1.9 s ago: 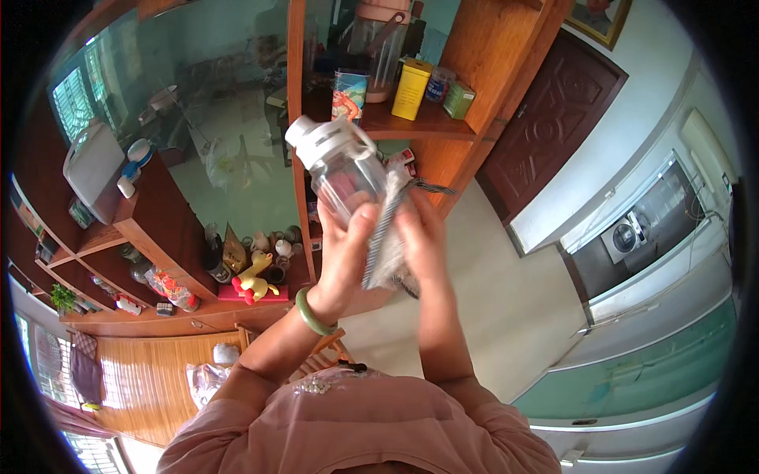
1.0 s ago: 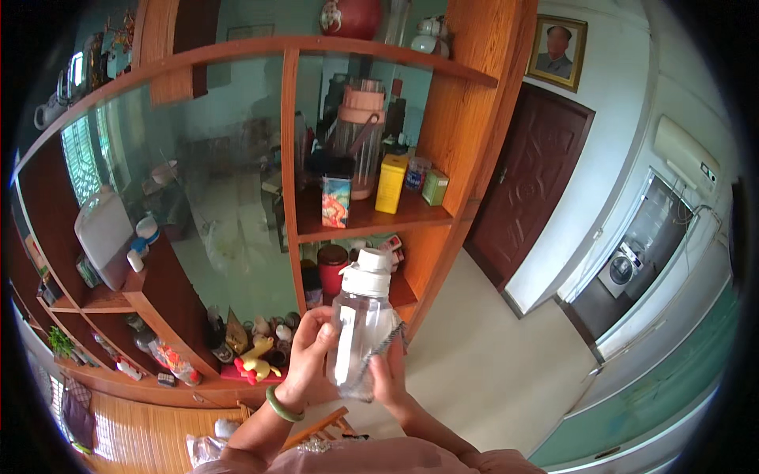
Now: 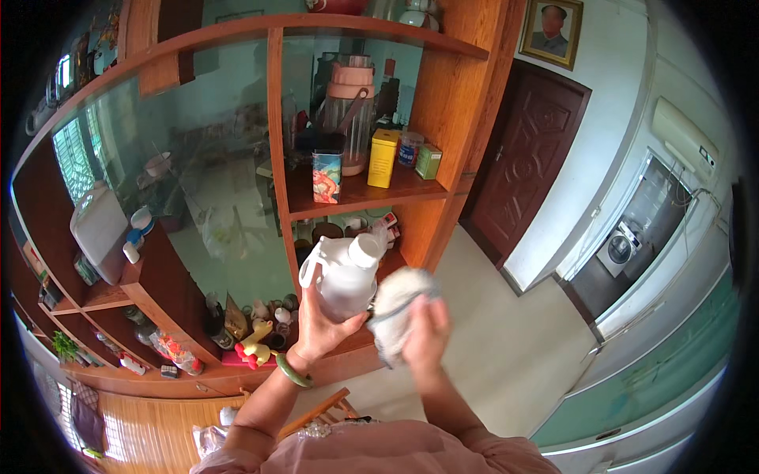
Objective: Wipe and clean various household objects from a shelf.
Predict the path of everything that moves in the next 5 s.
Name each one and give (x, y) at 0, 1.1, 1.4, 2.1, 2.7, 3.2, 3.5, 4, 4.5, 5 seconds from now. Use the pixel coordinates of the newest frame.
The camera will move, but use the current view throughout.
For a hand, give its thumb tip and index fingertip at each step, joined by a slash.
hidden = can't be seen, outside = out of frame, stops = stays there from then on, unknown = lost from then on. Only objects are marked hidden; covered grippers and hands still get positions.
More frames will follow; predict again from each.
clear water bottle with white lid: (346, 280) (333, 320) (344, 318) (336, 336) (352, 328) (355, 293) (359, 293) (338, 280) (376, 295) (361, 287)
beige knitted cleaning cloth: (396, 310) (367, 324) (381, 320) (370, 340) (365, 304) (384, 308) (399, 265) (355, 234) (409, 291) (393, 262)
left hand: (366, 318)/(317, 262) (355, 348)/(337, 290) (352, 349)/(342, 291) (344, 377)/(334, 311) (355, 354)/(340, 302) (373, 326)/(334, 276) (373, 317)/(340, 271) (356, 301)/(328, 263) (381, 331)/(353, 269) (377, 330)/(340, 261)
right hand: (411, 304)/(409, 295) (384, 301)/(374, 282) (396, 300)/(389, 290) (381, 314)/(385, 306) (372, 306)/(369, 296) (388, 297)/(393, 282) (381, 288)/(378, 278) (341, 279)/(340, 252) (414, 266)/(406, 253) (399, 270)/(397, 252)

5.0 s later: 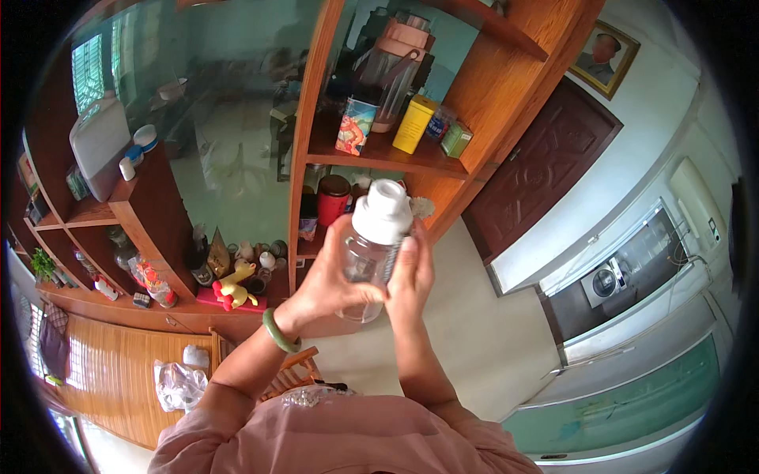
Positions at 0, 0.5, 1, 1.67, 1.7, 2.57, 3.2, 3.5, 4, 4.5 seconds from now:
clear water bottle with white lid: (371, 249) (376, 280) (352, 248) (361, 262) (359, 264) (347, 245) (393, 186) (444, 180) (357, 222) (355, 215)
beige knitted cleaning cloth: (409, 231) (407, 264) (398, 254) (398, 250) (397, 250) (367, 288) (387, 311) (392, 357) (420, 385) (436, 335)
left hand: (380, 298)/(355, 217) (353, 281)/(371, 243) (342, 266)/(341, 218) (374, 297)/(354, 229) (373, 298)/(354, 230) (350, 258)/(322, 215) (386, 208)/(363, 158) (431, 213)/(422, 159) (362, 244)/(343, 217) (354, 235)/(330, 206)
right hand: (415, 240)/(414, 222) (412, 241)/(391, 232) (365, 281)/(374, 277) (374, 242)/(397, 211) (377, 239)/(396, 214) (382, 241)/(364, 228) (389, 298)/(397, 288) (400, 343)/(402, 339) (427, 376)/(431, 370) (466, 331)/(450, 320)

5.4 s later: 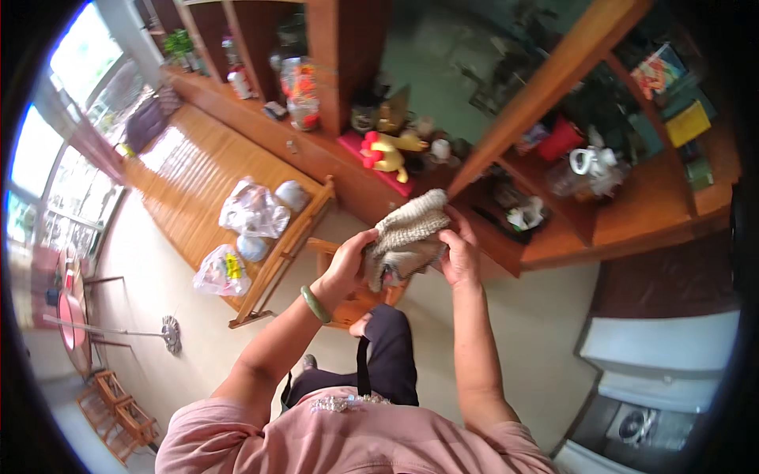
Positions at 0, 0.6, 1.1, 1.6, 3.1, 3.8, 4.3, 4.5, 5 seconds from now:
beige knitted cleaning cloth: (407, 237) (259, 359) (227, 388) (173, 391) (60, 348) (63, 328) (68, 329) (69, 329) (76, 325)
spin mop with metal handle: (125, 332) (125, 332) (125, 332) (125, 332) (107, 289) (96, 273) (87, 274) (89, 271) (70, 283)
left hand: (376, 233)/(391, 233) (231, 362)/(244, 356) (209, 397)/(213, 389) (163, 403)/(167, 398) (59, 351)/(59, 347) (62, 327)/(63, 324) (67, 330)/(68, 327) (68, 329)/(69, 325) (76, 330)/(76, 328)
right hand: (442, 231)/(442, 206) (267, 338)/(259, 329) (233, 366)/(229, 363) (172, 370)/(171, 367) (95, 295)/(97, 292) (92, 282)/(93, 280) (85, 276)/(87, 275) (90, 276)/(91, 273) (74, 284)/(74, 282)

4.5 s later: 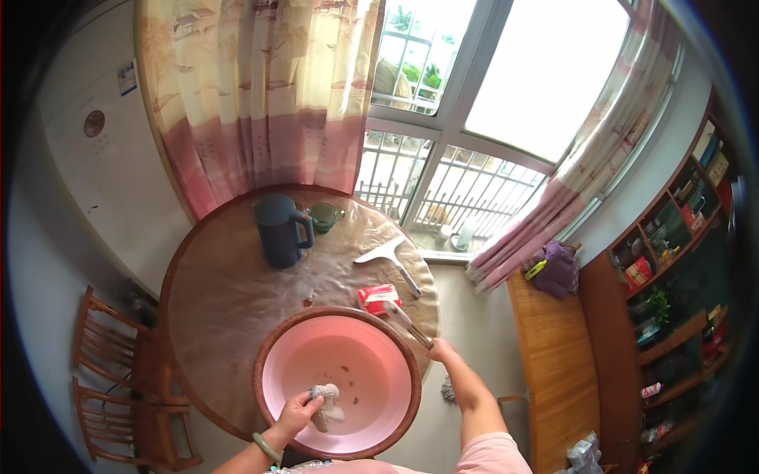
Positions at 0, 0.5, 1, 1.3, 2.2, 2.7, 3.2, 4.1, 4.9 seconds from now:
beige knitted cleaning cloth: (325, 403) (332, 397) (332, 386) (307, 354) (367, 334) (300, 401) (332, 340) (335, 384) (309, 389)
left hand: (321, 399)/(328, 394) (321, 402)/(316, 390) (261, 361)/(253, 352) (255, 353)/(263, 359) (271, 368)/(261, 350) (265, 364)/(257, 348) (257, 371)/(252, 351) (328, 375)/(334, 384) (323, 380)/(330, 387)
right hand: (426, 353)/(425, 349) (422, 354)/(424, 349) (318, 376)/(317, 376) (289, 339)/(288, 342) (368, 347)/(367, 338) (315, 438)/(317, 438) (325, 343)/(323, 339) (311, 393)/(317, 390) (304, 388)/(309, 393)

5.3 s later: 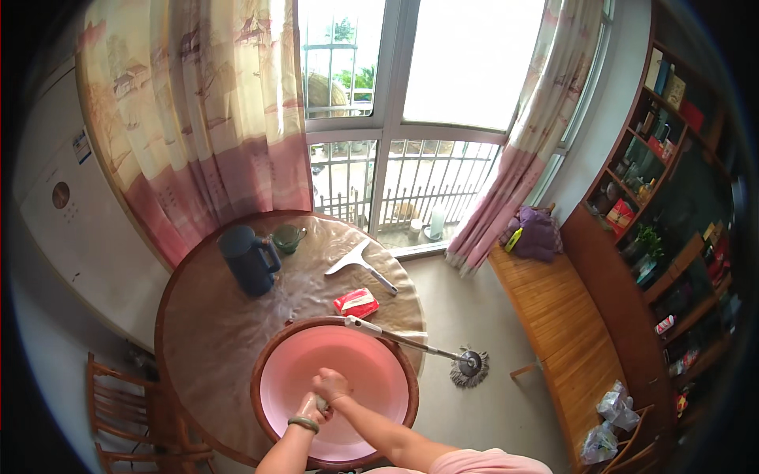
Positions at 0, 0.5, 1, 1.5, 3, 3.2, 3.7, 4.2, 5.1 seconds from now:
beige knitted cleaning cloth: (323, 401) (310, 405) (331, 407) (317, 408) (326, 402) (325, 395) (324, 401) (335, 399) (345, 391)
left hand: (323, 386)/(330, 395) (307, 395)/(317, 404) (327, 392)/(332, 397) (314, 394)/(325, 403) (313, 390)/(324, 395) (299, 392)/(307, 403) (313, 385)/(324, 386) (323, 371)/(345, 379) (348, 397)/(344, 394)
right hand: (318, 376)/(322, 378) (299, 408)/(306, 412) (325, 375)/(328, 377) (309, 404)/(312, 407) (332, 375)/(339, 381) (350, 394)/(355, 388) (318, 390)/(323, 389) (328, 378)/(326, 376) (347, 372)/(348, 375)

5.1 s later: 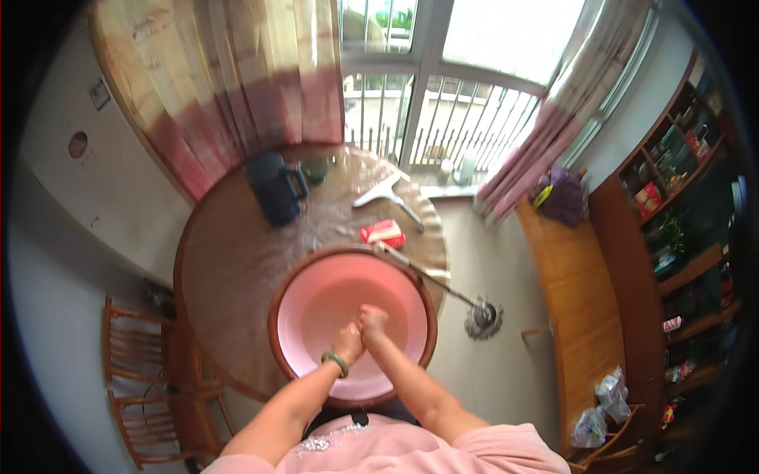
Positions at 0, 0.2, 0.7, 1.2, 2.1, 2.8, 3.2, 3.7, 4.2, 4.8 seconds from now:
beige knitted cleaning cloth: (361, 326) (350, 319) (284, 300) (264, 317) (536, 447) outside hidden hidden hidden hidden
pink basin with brown rim: (352, 326) (352, 326) (355, 320) (353, 354) outside outside hidden hidden hidden hidden
left hand: (362, 331)/(359, 328) (352, 326)/(346, 319) (286, 305)/(286, 298) (263, 334)/(271, 320) (525, 455)/(532, 449) outside unknown
right hand: (364, 306)/(365, 309) (352, 298)/(348, 298) (416, 340)/(436, 334) (424, 367)/(427, 368) outside unknown

